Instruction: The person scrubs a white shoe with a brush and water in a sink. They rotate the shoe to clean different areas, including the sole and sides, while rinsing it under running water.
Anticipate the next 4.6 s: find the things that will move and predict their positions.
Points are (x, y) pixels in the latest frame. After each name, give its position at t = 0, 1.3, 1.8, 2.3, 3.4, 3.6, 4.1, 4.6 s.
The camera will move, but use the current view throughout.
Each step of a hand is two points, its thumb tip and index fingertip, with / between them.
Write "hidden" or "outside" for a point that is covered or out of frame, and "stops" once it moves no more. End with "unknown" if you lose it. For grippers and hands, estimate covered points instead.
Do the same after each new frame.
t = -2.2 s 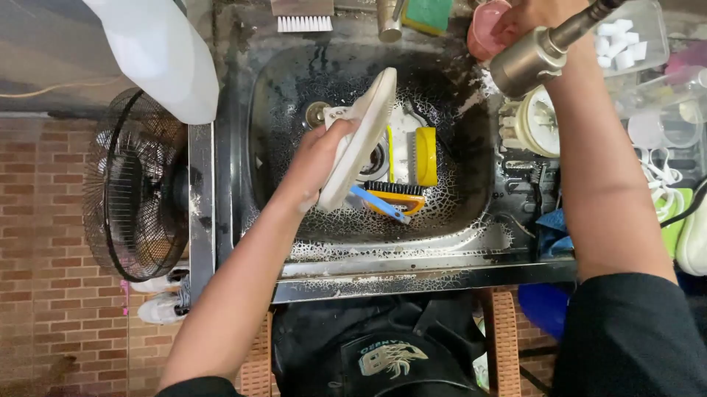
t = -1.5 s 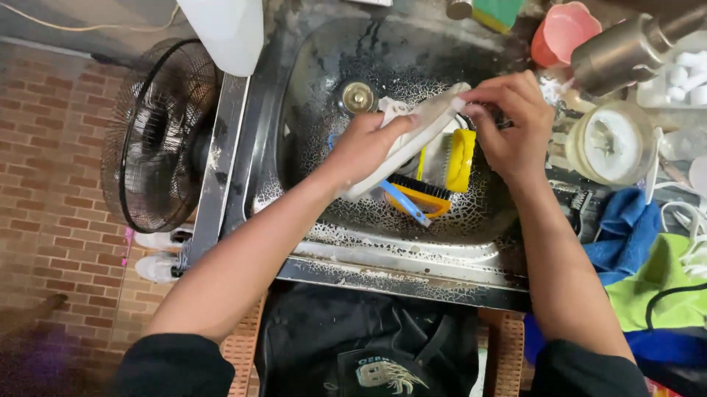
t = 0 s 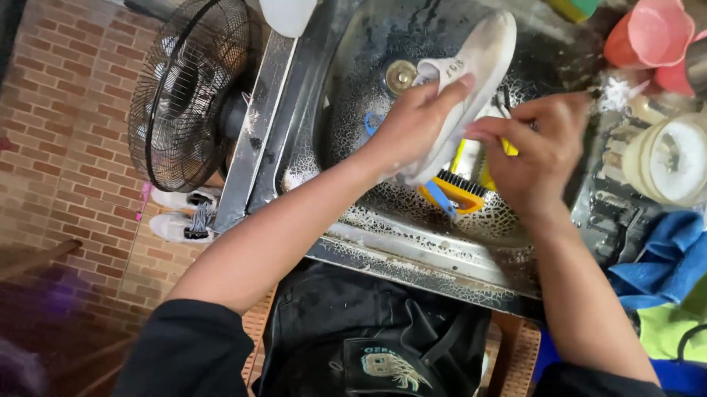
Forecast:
white sneaker: (466, 94) (457, 106) (440, 114) (436, 116) (460, 124) (467, 126) (480, 136) (491, 134)
small white sponge piece: (462, 131) (442, 163) (418, 189) (421, 186) (472, 125) (450, 155) (462, 160) (517, 125)
left hand: (474, 78)/(478, 91) (466, 84)/(469, 101) (447, 95)/(457, 102) (444, 98)/(456, 101) (463, 101)/(470, 114) (468, 108)/(472, 125) (479, 116)/(481, 129) (507, 138)/(493, 143)
right hand: (469, 120)/(478, 122) (465, 135)/(446, 152) (423, 189)/(461, 180) (423, 189)/(454, 175) (467, 136)/(488, 130) (443, 163)/(474, 147) (480, 136)/(495, 145) (554, 94)/(552, 111)

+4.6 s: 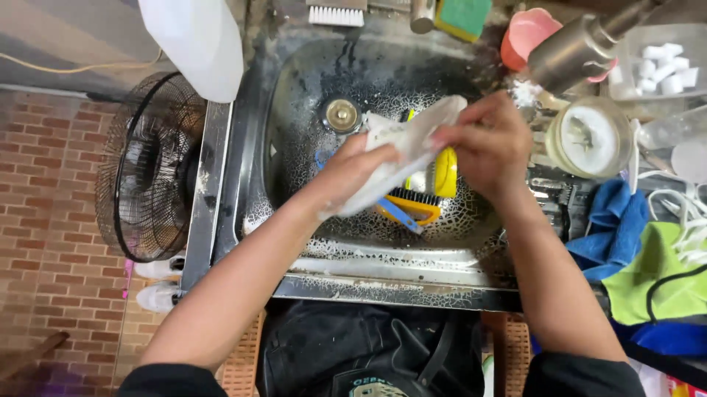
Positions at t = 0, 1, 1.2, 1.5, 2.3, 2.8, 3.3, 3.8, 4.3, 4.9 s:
white sneaker: (402, 152) (393, 155) (398, 148) (402, 149) (380, 138) (372, 138) (368, 140) (358, 140) (360, 139) (367, 138)
small white sponge piece: (432, 138) (457, 103) (461, 95) (465, 92) (405, 186) (397, 173) (389, 178) (378, 174) (379, 178) (423, 144)
left hand: (412, 154)/(410, 159) (401, 142)/(400, 153) (405, 143)/(406, 150) (407, 145)/(406, 152) (407, 149)/(385, 138) (403, 144)/(387, 146) (398, 136)/(390, 139) (388, 132)/(365, 153) (391, 134)/(374, 153) (404, 148)/(382, 137)
right hand: (453, 107)/(456, 121) (454, 94)/(456, 102) (467, 93)/(469, 112) (467, 89)/(471, 104) (423, 167)/(420, 171) (409, 164)/(411, 167) (405, 171)/(409, 171) (389, 159)/(415, 164) (387, 164)/(414, 160) (437, 125)/(425, 140)

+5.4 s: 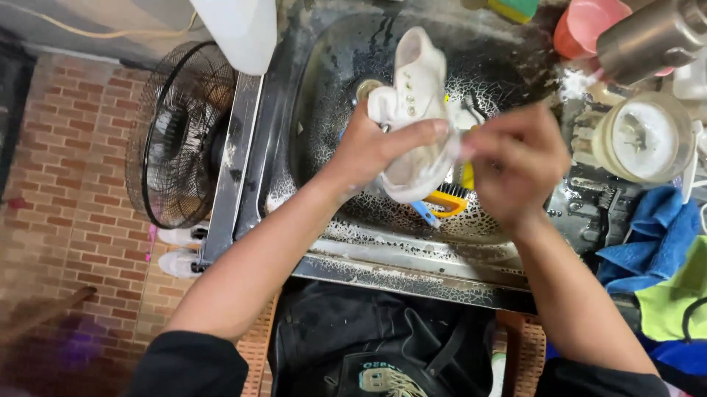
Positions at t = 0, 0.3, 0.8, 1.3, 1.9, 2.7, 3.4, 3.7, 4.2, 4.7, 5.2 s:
white sneaker: (418, 115) (417, 111) (421, 121) (406, 120) (421, 115) (445, 125) (441, 130) (435, 131) (427, 128) (409, 125) (436, 126)
small white sponge piece: (458, 147) (453, 148) (442, 159) (429, 164) (459, 131) (480, 129) (472, 131) (461, 140) (438, 154) (424, 165) (475, 103)
left hand: (445, 135)/(434, 118) (437, 137)/(427, 122) (432, 125)/(425, 123) (415, 124)/(408, 128) (429, 134)/(421, 130) (433, 153)/(434, 120) (429, 156)/(433, 117) (419, 138)/(425, 107) (426, 129)/(424, 124) (411, 123)/(404, 127) (434, 156)/(436, 114)
right hand: (468, 148)/(454, 163) (455, 146)/(448, 157) (448, 143)/(449, 156) (430, 167)/(439, 180) (462, 129)/(458, 139) (493, 128)/(485, 139) (504, 109)/(491, 124) (484, 120)/(476, 130) (438, 156)/(435, 164) (454, 189)/(454, 155) (478, 96)/(477, 107)

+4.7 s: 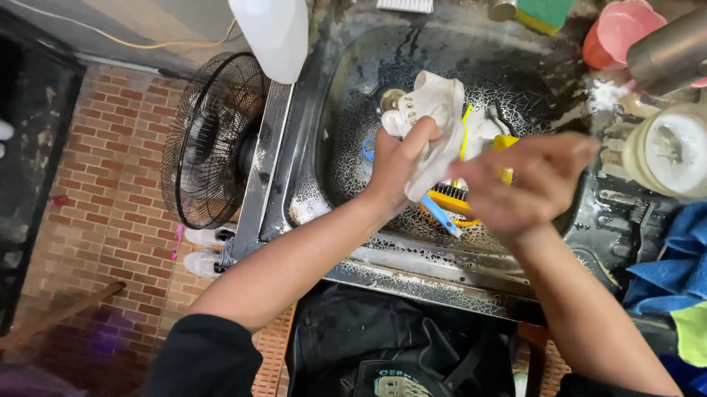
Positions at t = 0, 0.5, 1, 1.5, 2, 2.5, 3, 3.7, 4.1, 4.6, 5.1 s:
white sneaker: (435, 130) (463, 131) (454, 139) (456, 133) (449, 138) (449, 144) (452, 143) (471, 117) (461, 120) stops
small white sponge piece: (450, 170) (503, 110) (479, 133) (517, 106) (457, 143) (457, 154) (470, 135) (530, 108) (503, 117) (493, 117) (489, 117)
left hand: (438, 128)/(430, 132) (460, 161)/(463, 120) (463, 123)/(469, 102) (485, 91)/(489, 80) (469, 98)/(473, 91) (457, 101)/(466, 98) (474, 103)/(473, 92) (486, 95)/(475, 93) (480, 100)/(470, 87) (477, 108)/(466, 99) (475, 110)/(469, 115)
right hand: (479, 195)/(480, 161) (506, 103)/(505, 114) (483, 123)/(492, 125) (540, 98)/(509, 118) (471, 127)/(458, 147) (484, 127)/(481, 148) (492, 112)/(496, 124) (535, 102)/(538, 107) (519, 116)/(493, 127) (517, 119)/(487, 122) (505, 111)/(483, 126)

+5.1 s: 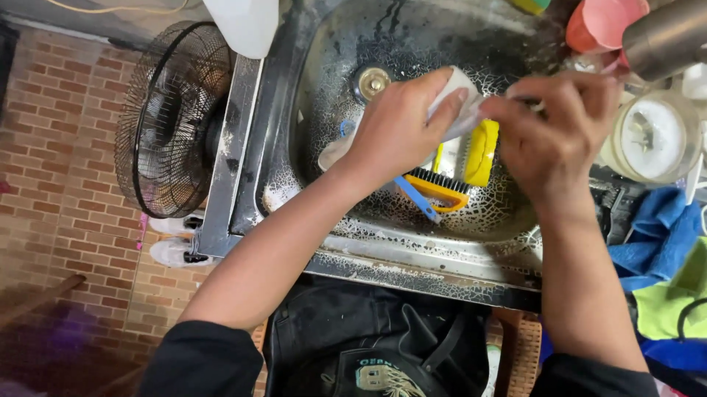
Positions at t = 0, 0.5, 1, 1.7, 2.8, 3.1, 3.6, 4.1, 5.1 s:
white sneaker: (444, 112) (445, 124) (427, 125) (444, 105) (454, 108) (452, 106) (446, 103) (447, 101) (461, 117)
small white sponge piece: (478, 106) (492, 109) (441, 131) (539, 99) (471, 144) (486, 122) (486, 118) (497, 111) (509, 138)
left hand: (464, 98)/(457, 103) (464, 92)/(458, 112) (447, 70)/(464, 76) (455, 66)/(450, 95) (472, 85)/(474, 97) (482, 94)/(466, 118) (480, 98)/(460, 120) (481, 98)/(463, 121) (482, 127)/(486, 132)
right hand: (495, 100)/(471, 115) (505, 115)/(489, 123) (432, 136)/(463, 141) (551, 101)/(549, 104) (509, 128)/(481, 141) (509, 119)/(481, 132) (497, 120)/(479, 127) (529, 114)/(499, 121) (517, 127)/(510, 129)

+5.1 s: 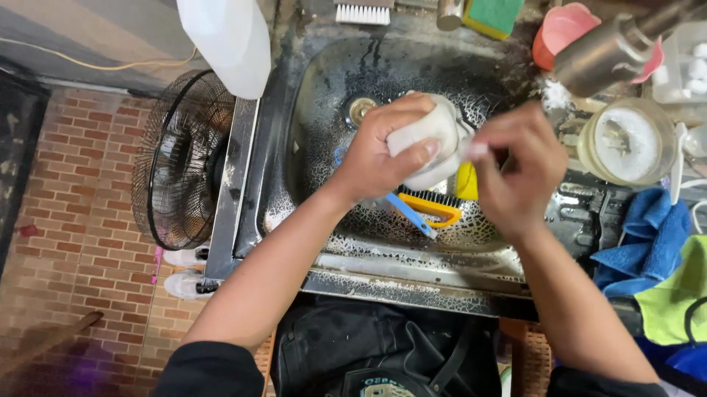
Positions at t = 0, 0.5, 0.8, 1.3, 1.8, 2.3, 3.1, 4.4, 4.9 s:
white sneaker: (426, 135) (419, 126) (412, 123) (410, 118) (434, 135) (438, 137) (430, 139) (400, 150) (409, 129)
small white sponge piece: (470, 150) (461, 154) (435, 180) (438, 178) (473, 145) (455, 168) (453, 148) (389, 182) (498, 119)
left hand: (443, 142)/(451, 146) (453, 146)/(434, 152) (446, 141)/(430, 148) (448, 146)/(436, 150) (428, 132)/(443, 128) (435, 133)/(449, 130) (426, 123)/(440, 129) (414, 99)/(431, 102) (416, 97)/(433, 103)
right hand: (473, 139)/(471, 142) (475, 134)/(466, 154) (449, 163)/(445, 170) (465, 148)/(452, 164) (481, 135)/(476, 136) (472, 139)/(465, 164) (470, 146)/(459, 157) (412, 175)/(401, 174) (505, 111)/(504, 123)

